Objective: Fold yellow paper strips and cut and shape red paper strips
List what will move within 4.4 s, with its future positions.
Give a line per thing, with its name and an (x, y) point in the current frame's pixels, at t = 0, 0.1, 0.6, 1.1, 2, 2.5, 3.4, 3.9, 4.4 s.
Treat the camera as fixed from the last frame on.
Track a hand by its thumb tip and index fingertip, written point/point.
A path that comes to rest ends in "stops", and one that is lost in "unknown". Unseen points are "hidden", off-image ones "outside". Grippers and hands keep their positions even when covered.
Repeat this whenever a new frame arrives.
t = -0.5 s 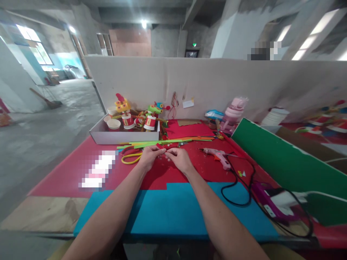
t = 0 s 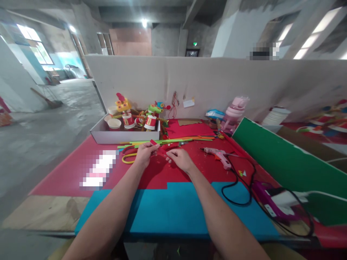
left hand: (161, 145)/(156, 149) (162, 145)/(157, 149) (168, 151)/(165, 153) (160, 145)/(156, 147) (163, 145)/(160, 150) (155, 139)/(155, 145) (154, 141)/(151, 145) (149, 139)/(148, 143) (165, 149)/(162, 152)

